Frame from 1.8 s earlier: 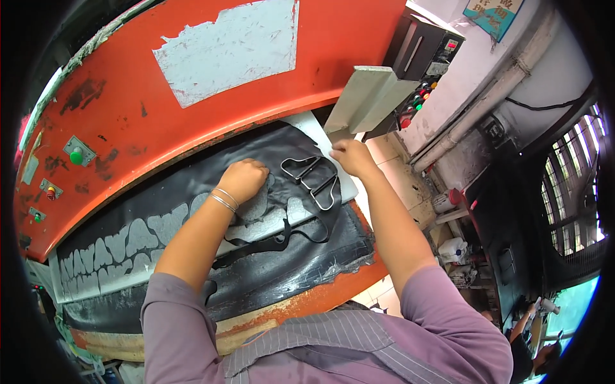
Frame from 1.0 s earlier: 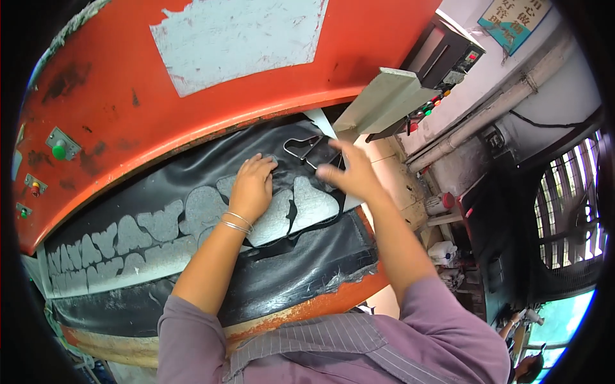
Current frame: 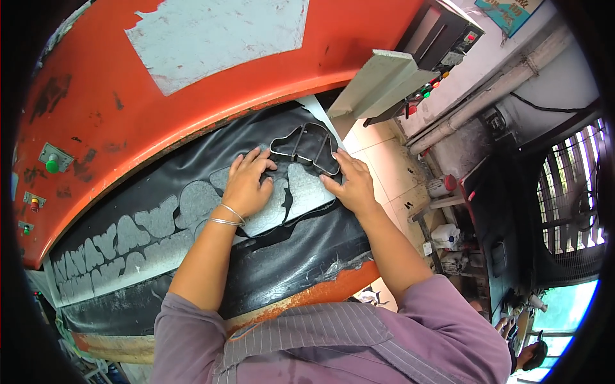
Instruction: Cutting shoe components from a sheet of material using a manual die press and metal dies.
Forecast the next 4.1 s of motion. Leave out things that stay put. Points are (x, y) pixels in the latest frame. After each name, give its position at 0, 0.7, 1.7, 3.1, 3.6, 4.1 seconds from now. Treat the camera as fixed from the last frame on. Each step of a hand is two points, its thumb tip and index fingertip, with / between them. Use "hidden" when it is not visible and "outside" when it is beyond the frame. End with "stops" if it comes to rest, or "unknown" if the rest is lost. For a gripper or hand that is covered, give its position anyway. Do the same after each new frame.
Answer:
metal cutting die: (307, 147) hidden hidden (322, 169) (351, 159) (346, 136)
stack of black cut pieces: hidden (154, 299) (158, 276) (289, 309) (322, 298) (318, 276)
white sliding cutting board: (192, 238) (168, 269) stops
left hand: (268, 181)/(271, 168) (58, 253)/(53, 254) (173, 267)/(147, 264) (286, 307)/(281, 296) (326, 305)/(323, 287) (329, 283)/(320, 266)
right hand: (324, 179)/(334, 153) (132, 257)/(121, 229) (240, 306)/(226, 297) (314, 180)/(309, 157) (363, 180)/(366, 164) (364, 157)/(365, 144)

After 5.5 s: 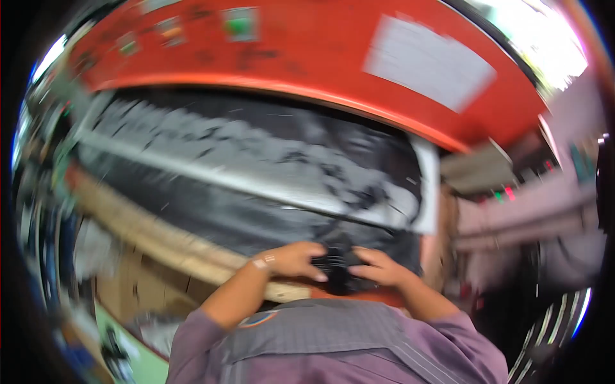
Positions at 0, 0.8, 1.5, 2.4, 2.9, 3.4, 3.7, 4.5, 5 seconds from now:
metal cutting die: (357, 270) (339, 214) (283, 195) hidden hidden hidden hidden hidden hidden
stack of black cut pieces: (334, 264) (331, 285) (192, 380) outside stops
left hand: (325, 284)/(329, 267) (336, 280)/(329, 261) (201, 359)/(205, 361) (184, 346)/(185, 343) (129, 231)/(128, 230) (191, 363)/(195, 376) outside (190, 382)/outside (203, 371)/(206, 383)
right hand: (353, 274)/(347, 264) (355, 256)/(346, 244) (300, 217)/(298, 204) (321, 106)/(329, 91) (323, 94)/(332, 79) (225, 72)/(230, 56) (199, 74)/(202, 57) (194, 78)/(198, 58) (194, 68)/(198, 47)

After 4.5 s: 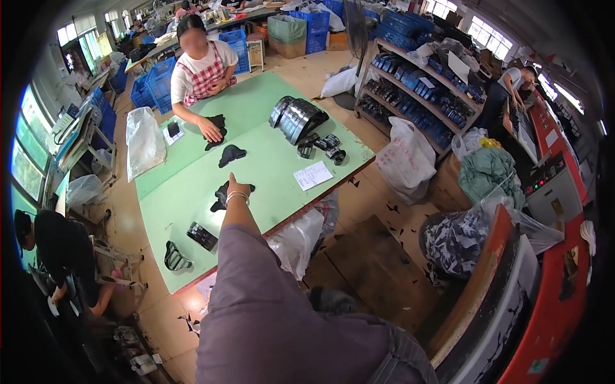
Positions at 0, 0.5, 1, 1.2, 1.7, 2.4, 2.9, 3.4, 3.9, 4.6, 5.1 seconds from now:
black leather sheet: (521, 317) (521, 317) (521, 317) (521, 317) (521, 317) (521, 317) (521, 317) (521, 317) (502, 367) outside outside
left hand: (241, 188)/(227, 172) (245, 208)/(229, 195) (244, 199)/(228, 185) (247, 206)/(232, 191) (276, 232)/(273, 234) (312, 252)/(305, 250) (302, 277)/(296, 268) (358, 257)/(347, 255) (504, 266)/(500, 266) (508, 312)/(508, 304) (499, 296)/(499, 289)

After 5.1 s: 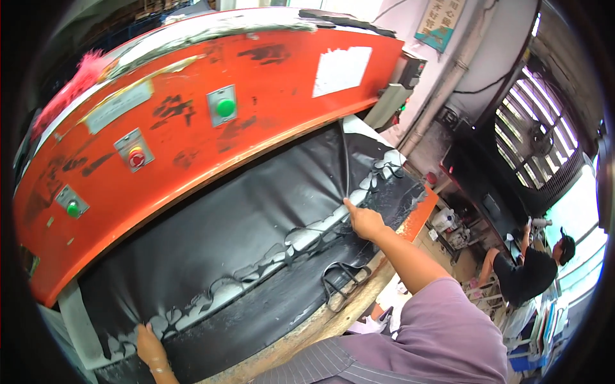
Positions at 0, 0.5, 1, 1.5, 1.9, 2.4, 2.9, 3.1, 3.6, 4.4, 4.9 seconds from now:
metal cutting die: (344, 283) (344, 283) (344, 283) (344, 283) (344, 283) (344, 283) (344, 283) (344, 283) (344, 283) (255, 337) (128, 326)
black leather sheet: (235, 226) (249, 213) (242, 223) (219, 247) (200, 238) (233, 210) (256, 206) (257, 203) (213, 261) stops
left hand: (147, 326)/(144, 331) (147, 341)/(134, 329) (149, 353)/(138, 343) (101, 334)/(104, 340) (86, 302)/(85, 303) (82, 314)/(81, 321) (92, 310)/(83, 310) (103, 322)/(91, 319) (156, 358)/(134, 349) (127, 352)/(121, 342) (130, 357)/(116, 346)
right hand: (352, 216)/(346, 200) (375, 142)/(383, 152) (398, 163)/(406, 162) (314, 206)/(320, 187) (219, 217)/(230, 195) (315, 187)/(326, 181) (381, 163)/(389, 161) (386, 159)/(390, 152) (376, 230)/(373, 208) (245, 334)/(246, 323) (124, 324)/(122, 308)

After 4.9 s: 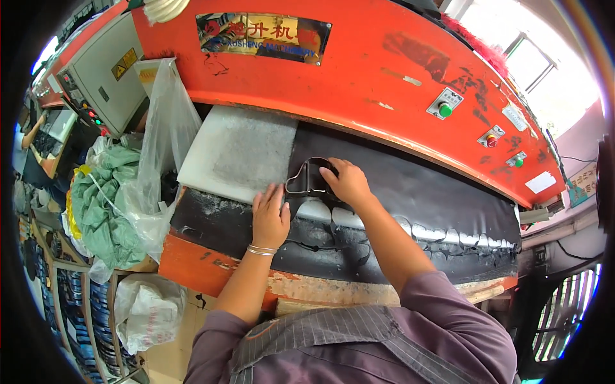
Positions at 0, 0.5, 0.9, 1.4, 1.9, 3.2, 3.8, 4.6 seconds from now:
metal cutting die: (311, 180) (318, 182) (317, 172) hidden hidden (365, 184) (369, 190) (369, 187)
white sliding cutting board: (356, 217) (356, 217) (349, 214) (373, 220) (373, 220) (373, 220) (373, 220) (364, 216)
left hand: (286, 206)/(277, 184) (283, 203)/(276, 182) (279, 193)/(270, 171) (475, 176)/(466, 177) (386, 236)/(374, 241) (323, 220)/(319, 199) (337, 204)/(329, 172) (330, 197)/(326, 167)
right hand: (325, 176)/(332, 163) (339, 207)/(346, 182) (338, 200)/(346, 174) (540, 189)/(542, 191) (541, 189)/(547, 184) (384, 176)/(390, 168) (369, 217)/(384, 190) (367, 213)/(382, 188)

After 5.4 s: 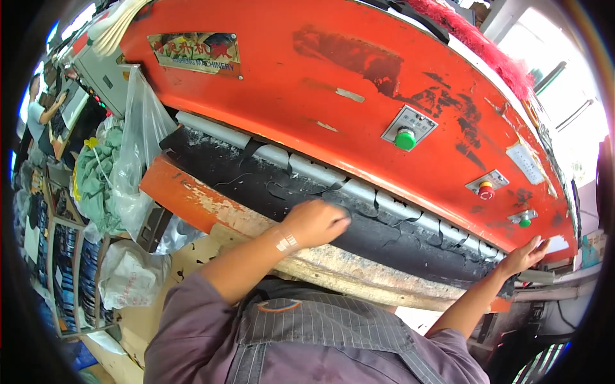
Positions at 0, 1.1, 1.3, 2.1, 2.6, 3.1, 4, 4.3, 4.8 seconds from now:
metal cutting die: hidden (338, 176) (360, 184) (355, 189) (363, 196) (347, 198) (321, 200) (366, 194) (385, 212)
left hand: (346, 221)/(333, 226) (296, 210)/(301, 184) (322, 199)/(328, 170) (319, 193)/(321, 169) (340, 180)/(339, 168) (336, 241)/(319, 244) (313, 282)/(324, 257) (289, 272)/(299, 256) (349, 214)/(355, 183)
right hand: (538, 233)/(547, 234) (353, 164)/(362, 160) (376, 187)/(388, 187) (365, 223)/(379, 195) (482, 220)/(493, 209) (402, 264)/(420, 243) (327, 188)/(324, 180) (384, 182)/(388, 168) (372, 234)/(399, 215)

